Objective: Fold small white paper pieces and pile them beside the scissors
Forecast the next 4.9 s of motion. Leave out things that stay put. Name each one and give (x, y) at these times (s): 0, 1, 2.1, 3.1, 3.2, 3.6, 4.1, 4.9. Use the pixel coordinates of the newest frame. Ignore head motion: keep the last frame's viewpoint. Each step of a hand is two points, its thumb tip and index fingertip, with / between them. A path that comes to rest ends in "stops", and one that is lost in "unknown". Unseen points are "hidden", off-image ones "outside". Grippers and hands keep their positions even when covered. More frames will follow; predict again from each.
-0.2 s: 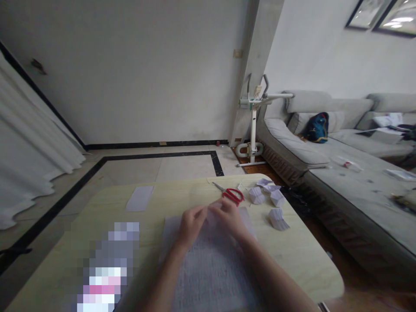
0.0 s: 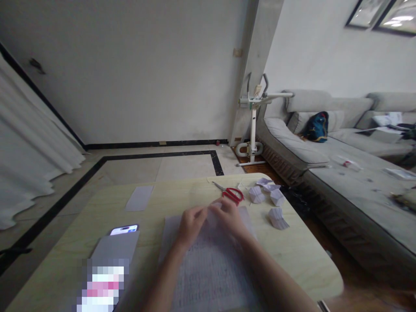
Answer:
left hand: (208, 210)/(209, 219) (205, 206)/(207, 205) (207, 206)/(208, 206) (206, 205)/(206, 207) (209, 207)/(208, 208) stops
right hand: (212, 207)/(211, 209) (210, 213)/(209, 195) (212, 205)/(213, 206) (212, 205)/(211, 209) (212, 204)/(210, 210) (210, 207)/(209, 213) (209, 208)/(210, 213) (212, 208)/(213, 214)

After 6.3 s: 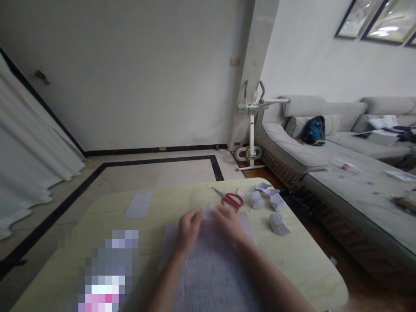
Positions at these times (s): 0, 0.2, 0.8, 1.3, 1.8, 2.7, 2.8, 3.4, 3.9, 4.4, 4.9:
left hand: (204, 211)/(203, 222) (205, 211)/(204, 222) (204, 211)/(204, 221) (203, 210)/(204, 211) (208, 214)/(207, 206) (207, 212)/(207, 210) (206, 211)/(206, 210) (206, 211)/(206, 212) (209, 214)/(211, 215) stops
right hand: (212, 209)/(213, 220) (211, 211)/(213, 220) (212, 215)/(213, 220) (213, 209)/(215, 219) (214, 207)/(215, 215) (213, 210)/(211, 210) (213, 210)/(211, 211) (213, 209)/(213, 216) (213, 209)/(212, 215) (213, 210)/(211, 211) (214, 208)/(211, 210)

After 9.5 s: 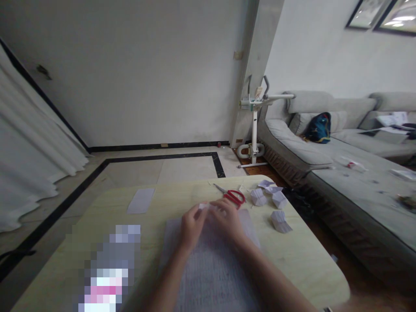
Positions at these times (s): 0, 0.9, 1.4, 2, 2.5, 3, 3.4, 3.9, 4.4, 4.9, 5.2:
small folded white paper: (205, 207) (208, 207) (212, 209) (213, 212) (212, 211) (210, 208) stops
left hand: (208, 208)/(208, 203) (210, 209)/(212, 207) (210, 212)/(214, 208) (211, 212)/(214, 215) (209, 210)/(211, 212) (206, 208)/(206, 200) (210, 209)/(210, 203) (206, 207)/(208, 206) (210, 210)/(211, 206) stops
right hand: (212, 210)/(209, 206) (213, 212)/(211, 212) (215, 211)/(215, 215) (214, 213)/(214, 221) (213, 212)/(214, 220) (214, 207)/(212, 214) (216, 204)/(214, 205) (213, 209)/(210, 207) (216, 211)/(212, 202) (213, 213)/(210, 204) (218, 209)/(215, 202)

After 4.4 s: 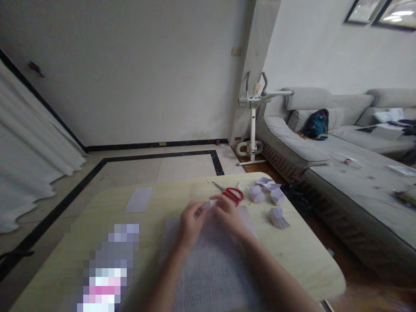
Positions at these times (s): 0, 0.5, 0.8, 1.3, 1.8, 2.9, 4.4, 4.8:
small folded white paper: (209, 205) (211, 205) (210, 206) (209, 211) (207, 217) (207, 214) (207, 202) (210, 203)
left hand: (208, 208)/(209, 204) (208, 209)/(211, 206) (205, 209)/(209, 207) (207, 214)/(214, 211) (207, 218)/(213, 216) (207, 216)/(211, 214) (207, 206)/(207, 209) (206, 205)/(207, 210)
right hand: (214, 209)/(210, 200) (211, 211)/(208, 201) (217, 207)/(213, 199) (213, 206)/(212, 202) (212, 207)/(211, 205) (213, 209)/(212, 211) (210, 207)/(208, 208) (209, 207)/(210, 211)

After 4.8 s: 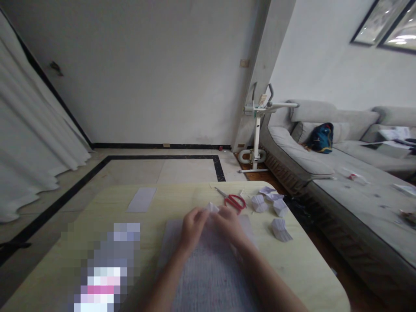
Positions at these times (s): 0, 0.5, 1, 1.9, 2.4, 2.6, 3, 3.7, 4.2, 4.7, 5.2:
small folded white paper: (212, 209) (211, 215) (212, 212) (212, 214) (214, 216) (215, 215) (216, 218) (211, 214) (207, 210) (211, 211) (213, 212)
left hand: (209, 211)/(209, 216) (207, 210)/(207, 211) (208, 210)/(210, 212) (212, 213)/(213, 214) (216, 218)/(215, 226) (216, 218)/(214, 227) (217, 221)/(212, 231) (210, 212)/(208, 219) (206, 209)/(202, 202) (209, 213)/(211, 208) (210, 212)/(210, 209)
right hand: (212, 214)/(212, 217) (211, 219)/(212, 222) (210, 216)/(214, 223) (217, 208)/(219, 218) (217, 209)/(220, 217) (218, 208)/(222, 218) (220, 210)/(223, 219) (213, 211)/(216, 224) (211, 218)/(210, 207) (214, 212)/(214, 211) (216, 209)/(216, 213)

